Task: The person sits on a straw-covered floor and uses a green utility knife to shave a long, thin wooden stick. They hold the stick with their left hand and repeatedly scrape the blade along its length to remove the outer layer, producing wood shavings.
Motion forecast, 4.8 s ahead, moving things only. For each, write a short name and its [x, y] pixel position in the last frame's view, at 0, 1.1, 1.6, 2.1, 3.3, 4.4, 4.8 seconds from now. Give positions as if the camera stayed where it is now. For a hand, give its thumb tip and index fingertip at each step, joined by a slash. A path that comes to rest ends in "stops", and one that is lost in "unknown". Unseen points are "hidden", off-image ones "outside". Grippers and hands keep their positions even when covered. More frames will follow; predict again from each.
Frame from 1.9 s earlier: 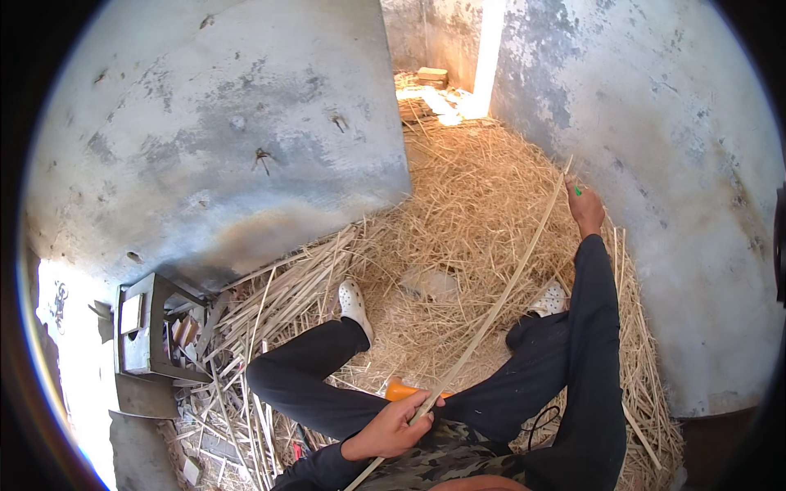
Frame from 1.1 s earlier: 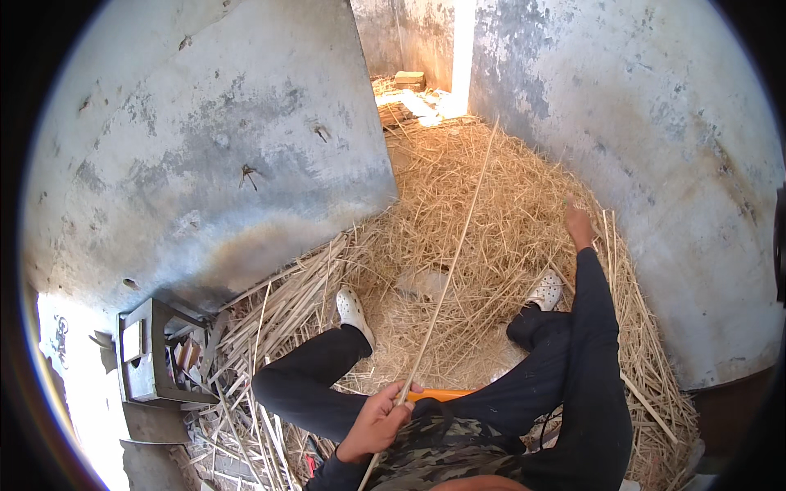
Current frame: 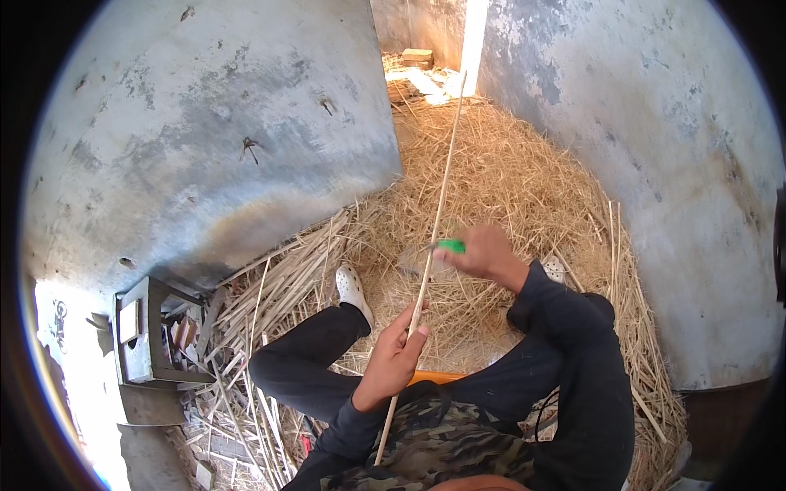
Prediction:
long thin wooden stick: [426, 273] [442, 295] [432, 298] [425, 296] [446, 342] [466, 270] [463, 295]
green utility knife: [451, 245] [482, 224] [473, 226] [452, 261] [608, 205] [566, 162] [582, 163]
left hand: [427, 329]/[427, 304] [431, 351]/[428, 314] [425, 351]/[422, 315] [420, 351]/[415, 317] [403, 429]/[410, 397] [389, 379]/[391, 353] [351, 421]/[358, 399]
right hand: [432, 263]/[455, 254] [453, 246]/[480, 253] [451, 246]/[474, 250] [439, 261]/[458, 256] [598, 188]/[605, 199] [553, 153]/[559, 164] [570, 157]/[578, 162]

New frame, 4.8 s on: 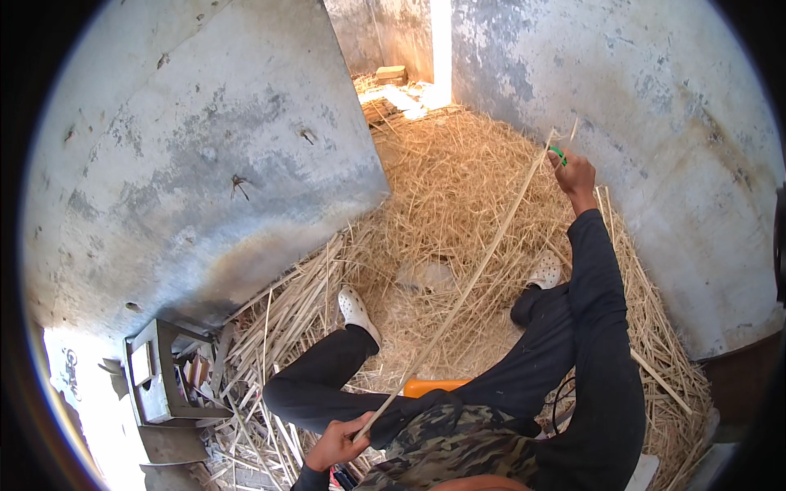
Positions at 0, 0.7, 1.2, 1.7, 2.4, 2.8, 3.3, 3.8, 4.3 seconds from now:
long thin wooden stick: [461, 301] [359, 287] [423, 281] [421, 276] [406, 289] [418, 283] [435, 305] [409, 284] [398, 296]
green utility knife: [560, 155] [502, 224] [438, 291] [442, 281] [426, 301] [432, 303] [453, 247] [427, 308] [420, 298]
left hand: [366, 436]/[371, 414] [366, 385]/[371, 370] [427, 313]/[436, 306] [427, 315]/[429, 297] [414, 325]/[418, 312] [421, 330]/[424, 313] [436, 340]/[441, 327] [419, 330]/[421, 312] [406, 334]/[404, 311]
right hand: [547, 151]/[557, 154] [529, 172]/[549, 195] [429, 309]/[458, 287] [429, 301]/[461, 277] [414, 324]/[440, 298] [422, 311]/[450, 290] [418, 296]/[446, 282] [413, 327]/[442, 302] [406, 308]/[433, 290]

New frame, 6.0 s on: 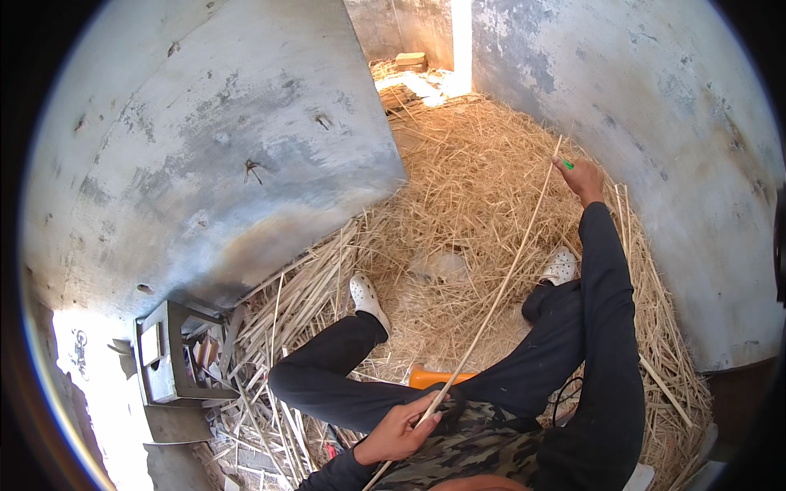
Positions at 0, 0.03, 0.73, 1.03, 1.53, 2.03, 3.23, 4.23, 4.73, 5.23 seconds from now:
long thin wooden stick: [476, 336] [478, 336] [429, 288] [444, 302] [459, 272] [463, 305] [456, 249] [428, 277] [417, 270] [452, 296]
green utility knife: [569, 164] [569, 166] [577, 172] [544, 145] [551, 141] [559, 150] [484, 211] [445, 283] [437, 285] [492, 202]
left hand: [442, 415]/[450, 394] [442, 414]/[450, 394] [398, 401]/[403, 379] [407, 395]/[412, 372] [407, 368]/[405, 347] [385, 433]/[381, 418] [449, 321]/[443, 328] [424, 319]/[418, 337] [417, 321]/[409, 333] [433, 355]/[425, 363]
right hand: [553, 158]/[576, 180] [554, 160]/[578, 181] [564, 162]/[576, 183] [533, 139]/[549, 161] [540, 136]/[548, 141] [554, 149]/[569, 155] [462, 215]/[475, 224] [430, 298]/[468, 285] [424, 305]/[457, 285] [470, 213]/[498, 222]

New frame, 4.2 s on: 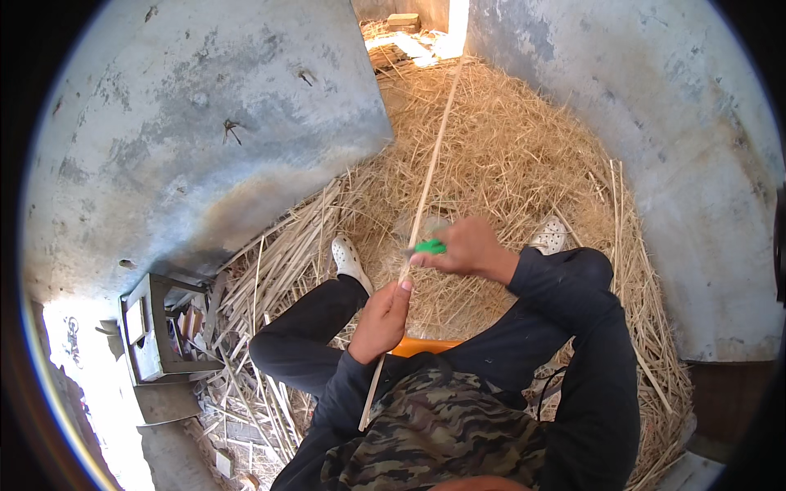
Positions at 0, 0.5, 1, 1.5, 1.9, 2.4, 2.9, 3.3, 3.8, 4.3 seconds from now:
long thin wooden stick: [413, 241] [401, 233] [438, 262] [394, 243] [379, 230] [384, 226] [424, 194] [422, 205] [424, 212] [437, 250]
green utility knife: [431, 247] [423, 249] [484, 163] [421, 261] [410, 244] [418, 240] [465, 215] [441, 232] [453, 199] [481, 163]
left hand: [408, 286]/[401, 304] [401, 288]/[392, 301] [417, 325]/[409, 333] [393, 306]/[386, 321] [382, 299]/[377, 310] [387, 306]/[381, 318] [415, 273]/[409, 286] [416, 281]/[408, 294] [422, 288]/[410, 300] [426, 321]/[412, 329]
right hand: [415, 263]/[455, 250] [409, 270]/[444, 249] [460, 173]/[490, 185] [404, 281]/[445, 258] [396, 271]/[435, 242] [404, 256]/[423, 235] [442, 232]/[480, 222] [424, 249]/[451, 229] [433, 217]/[471, 208] [461, 172]/[490, 186]

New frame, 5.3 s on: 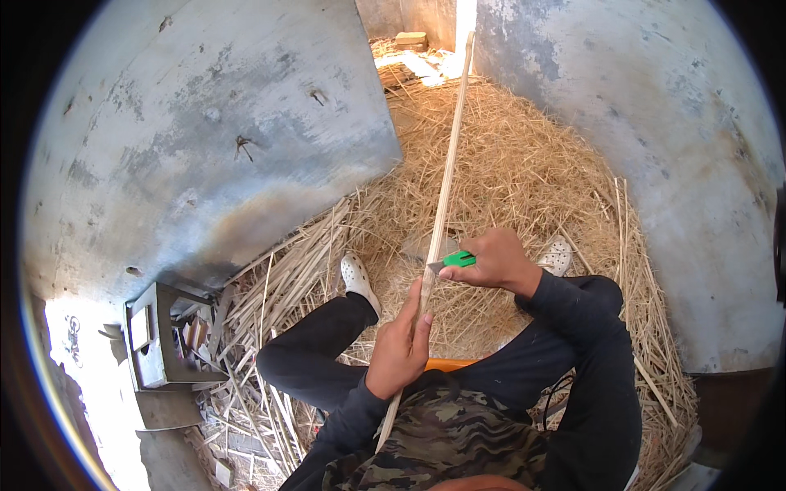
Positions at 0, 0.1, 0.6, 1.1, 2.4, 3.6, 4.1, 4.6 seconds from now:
long thin wooden stick: [435, 248] [443, 245] [425, 251] [440, 266] [452, 288] [436, 255] [434, 252] [452, 281]
green utility knife: [459, 259] [474, 217] [443, 272] [478, 191] [523, 148] [468, 223] [459, 230] [529, 145]
left hand: [429, 318]/[415, 282] [435, 318]/[425, 281] [422, 325]/[412, 288] [422, 350]/[419, 308] [409, 402]/[407, 365] [434, 295]/[432, 265] [426, 315]/[423, 282] [406, 385]/[407, 349]
right hand: [444, 266]/[471, 256] [453, 237]/[483, 235] [429, 288]/[452, 269] [457, 200]/[481, 204] [506, 142]/[530, 166] [449, 243]/[465, 233] [442, 247]/[475, 236] [513, 141]/[536, 164]

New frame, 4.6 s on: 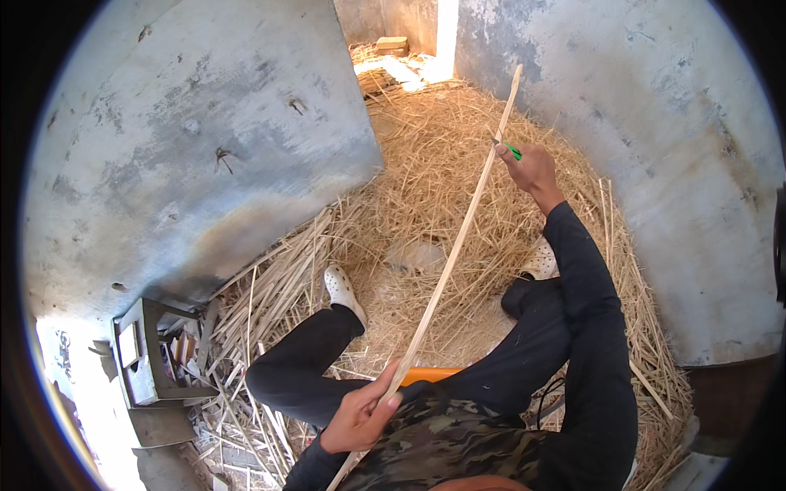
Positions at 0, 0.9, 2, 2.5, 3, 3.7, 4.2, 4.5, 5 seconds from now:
long thin wooden stick: [436, 295] [358, 291] [449, 256] [433, 251] [429, 274] [427, 263] [464, 263] [415, 246] [411, 234]
green utility knife: [512, 151] hidden [486, 187] [502, 169] [518, 147] [453, 205] [514, 166] [474, 216] [436, 262]
left hand: [395, 401]/[394, 365] [339, 402]/[337, 369] [412, 363]/[409, 353] [388, 370]/[385, 384] [367, 392]/[359, 404] [410, 330]/[400, 340] [415, 375]/[420, 381] [401, 327]/[408, 341] [409, 323]/[407, 330]
right hand: [495, 148]/[519, 170] [583, 165]/[589, 188] [461, 185]/[461, 207] [486, 175]/[511, 183] [508, 150]/[536, 158] [437, 205]/[442, 219] [505, 146]/[498, 167] [448, 212]/[468, 228] [420, 271]/[455, 252]

